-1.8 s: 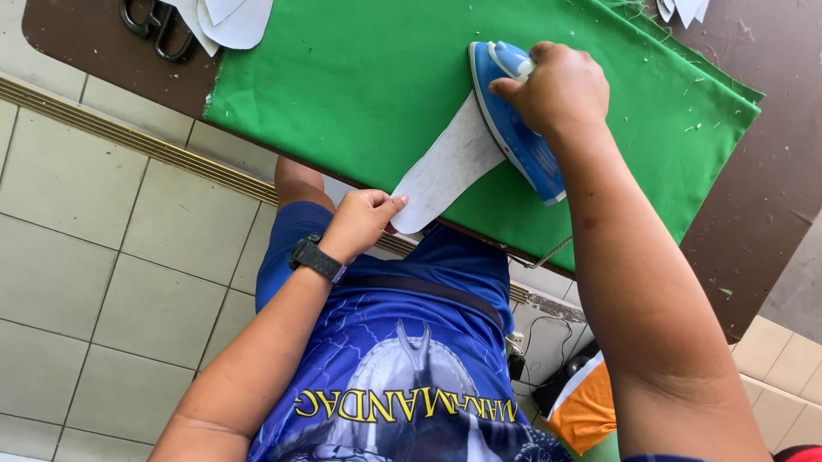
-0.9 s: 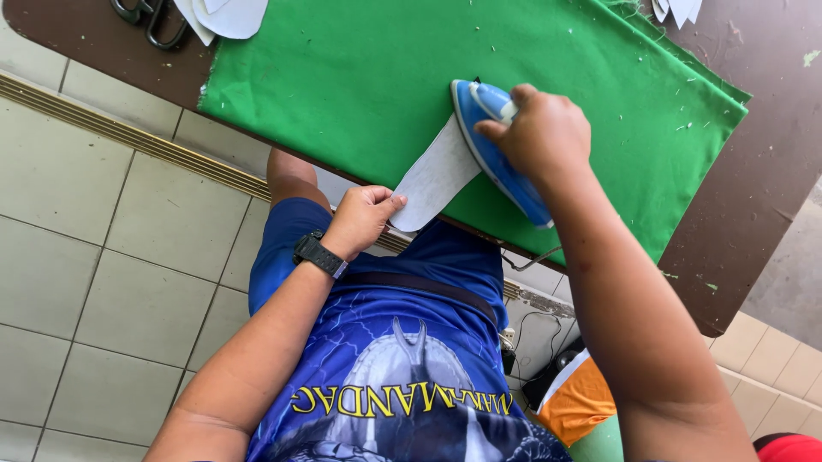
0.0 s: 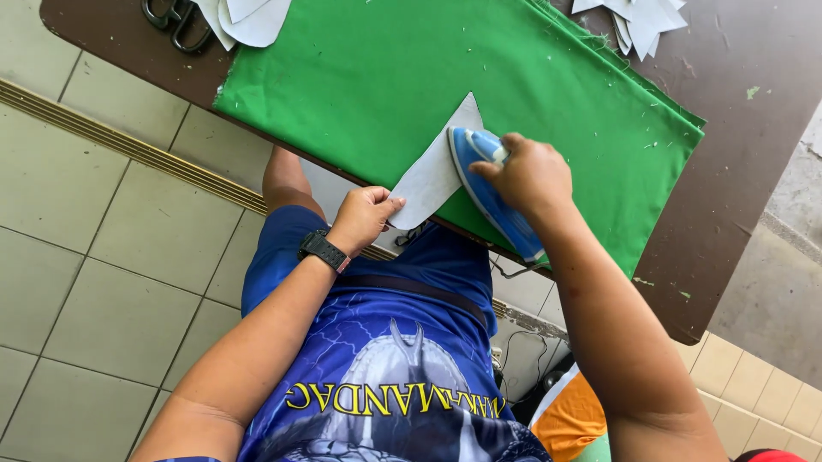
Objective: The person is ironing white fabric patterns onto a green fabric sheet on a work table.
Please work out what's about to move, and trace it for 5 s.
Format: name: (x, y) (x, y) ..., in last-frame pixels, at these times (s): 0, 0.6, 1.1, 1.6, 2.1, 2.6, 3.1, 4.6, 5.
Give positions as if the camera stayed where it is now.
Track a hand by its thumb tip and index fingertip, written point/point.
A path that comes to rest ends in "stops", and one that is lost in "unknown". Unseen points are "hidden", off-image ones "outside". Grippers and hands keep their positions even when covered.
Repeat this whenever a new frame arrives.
blue and white clothes iron: (497, 195) (504, 165) (505, 163) (529, 135) (485, 194) (499, 128) (498, 205) (478, 169) (492, 125)
white fishtail fabric pattern piece: (435, 172) (439, 171) (437, 174) (445, 165) (429, 174) (436, 169) (440, 167) (427, 177) (457, 157)
left hand: (403, 201)/(401, 206) (403, 198)/(402, 204) (404, 201)/(402, 207) (404, 199)/(403, 206) (405, 201)/(401, 209) (404, 197)/(402, 202) (402, 206)/(402, 209) (382, 159)/(372, 155) (447, 176)/(445, 165)
right hand: (479, 167)/(502, 144) (483, 140)/(510, 118) (482, 132)/(513, 113) (501, 91)/(544, 79) (460, 168)/(491, 152) (476, 94)/(506, 72) (478, 187)/(504, 164) (438, 159)/(461, 135) (460, 96)/(495, 84)

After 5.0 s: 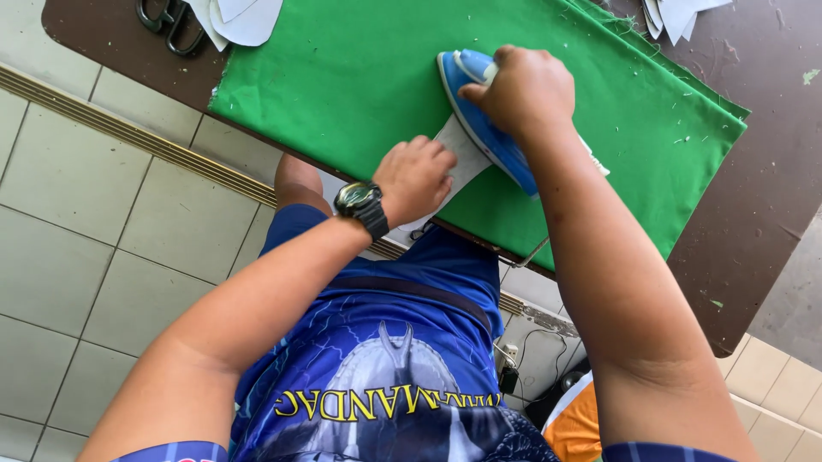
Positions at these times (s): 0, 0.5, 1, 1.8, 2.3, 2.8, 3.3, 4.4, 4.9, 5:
blue and white clothes iron: (498, 122) (618, 188) (625, 209) (500, 200) (523, 122) (494, 148) (477, 155) (486, 164) (513, 107) (512, 109)
white fishtail fabric pattern piece: (460, 157) (453, 180) (464, 154) (451, 137) (441, 155) (433, 162) (427, 167) (431, 166) (439, 154) (438, 155)
left hand: (450, 177)/(448, 165) (480, 148)/(506, 125) (482, 116)/(473, 117) (420, 186)/(418, 202) (418, 189)/(420, 199) (420, 189)/(423, 196) (424, 191)/(424, 205) (403, 181)/(406, 186) stops
right hand: (463, 91)/(502, 77) (605, 139)/(641, 153) (619, 160)/(660, 161) (455, 191)/(481, 169) (480, 93)/(517, 73) (450, 134)/(481, 111) (437, 147)/(461, 122) (442, 157)/(469, 135) (472, 81)/(509, 54) (471, 86)/(506, 63)

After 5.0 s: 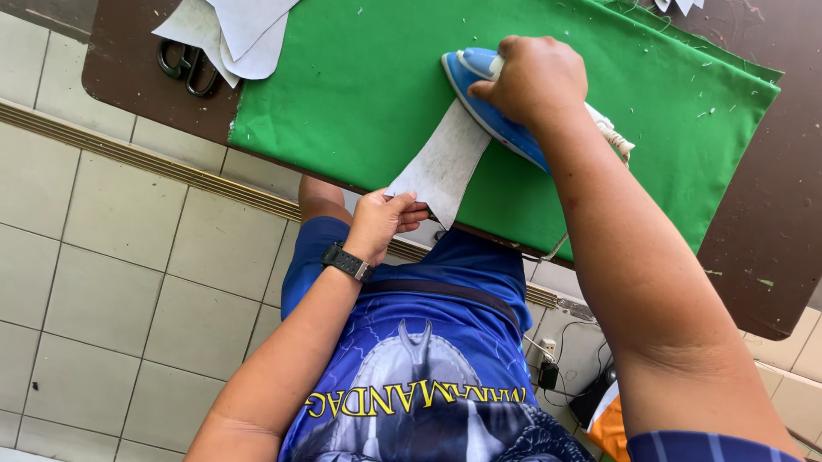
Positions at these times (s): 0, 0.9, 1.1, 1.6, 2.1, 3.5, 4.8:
blue and white clothes iron: (514, 108) (582, 143) (622, 167) (624, 169) (632, 161) (641, 148) (625, 151)
white fishtail fabric pattern piece: (447, 160) (452, 146) (434, 112) (236, 15) stops
white fishtail fabric pattern piece with black back: hidden hidden hidden outside outside outside (486, 190)
left hand: (415, 195)/(414, 199) (435, 177)/(433, 175) (423, 110)/(422, 109) (196, 30)/(172, 31) outside outside (441, 254)/(450, 247)
right hand: (469, 91)/(503, 63) (554, 101)/(596, 97) (600, 118)/(649, 112) (609, 119)/(655, 112) (613, 116)/(646, 117) (614, 111)/(647, 118) (607, 99)/(653, 116)

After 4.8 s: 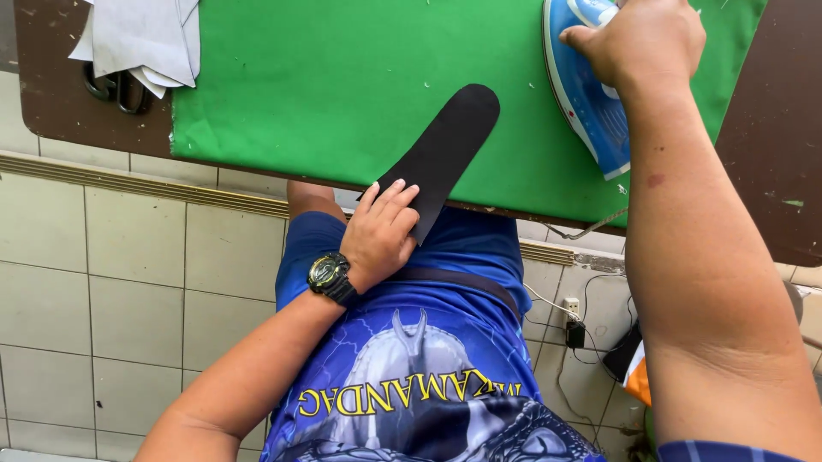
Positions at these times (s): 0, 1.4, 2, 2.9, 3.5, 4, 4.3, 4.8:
blue and white clothes iron: (593, 83) (415, 71) (409, 88) (400, 136) (404, 43) (504, 58) (570, 68) (399, 154)
white fishtail fabric pattern piece with black back: (441, 157) (374, 135) (370, 142) (378, 103) (372, 126) (390, 127) (364, 84) (321, 142)
left hand: (408, 232)/(413, 223) (358, 181)/(369, 184) (348, 186)/(358, 192) (349, 191)/(356, 192) (338, 169)/(347, 169) (399, 72)/(367, 82) (338, 70)/(338, 70) (288, 160)/(290, 167)
right hand: (563, 28)/(619, 37) (364, 67)/(391, 33) (357, 91)/(381, 55) (360, 158)/(380, 123) (355, 32)/outside unknown

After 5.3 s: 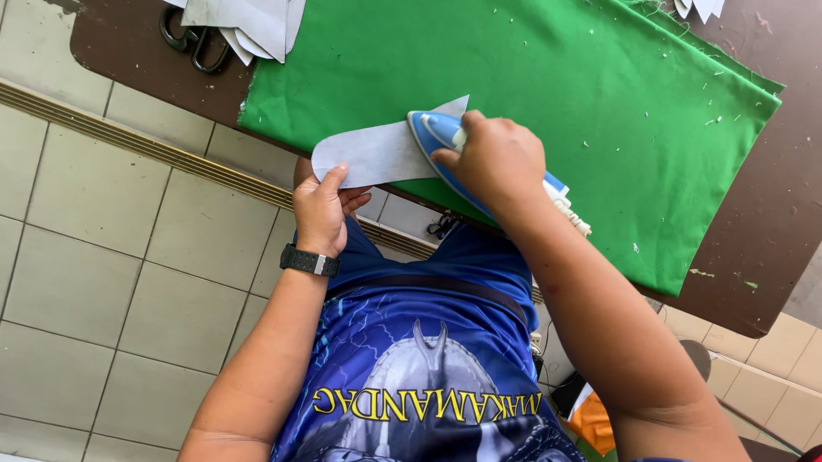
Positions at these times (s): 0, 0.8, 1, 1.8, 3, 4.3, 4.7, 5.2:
blue and white clothes iron: (478, 167) (511, 115) (556, 120) (558, 188) (506, 122) (509, 94) (512, 136) (507, 175)
white fishtail fabric pattern piece with black back: (385, 151) (399, 147) (408, 144) (450, 136) (442, 151) (447, 143) (442, 150) (444, 139)
left hand: (345, 165)/(343, 167) (341, 151)/(345, 152) (365, 145)/(372, 140) (421, 188)/(425, 193) (414, 180)/(423, 188) stops
right hand: (441, 158)/(469, 133) (480, 84)/(521, 69) (529, 76)/(575, 63) (527, 168)/(562, 140) (474, 90)/(513, 76) (479, 53)/(521, 38) (476, 113)/(513, 97) (476, 166)/(502, 143)

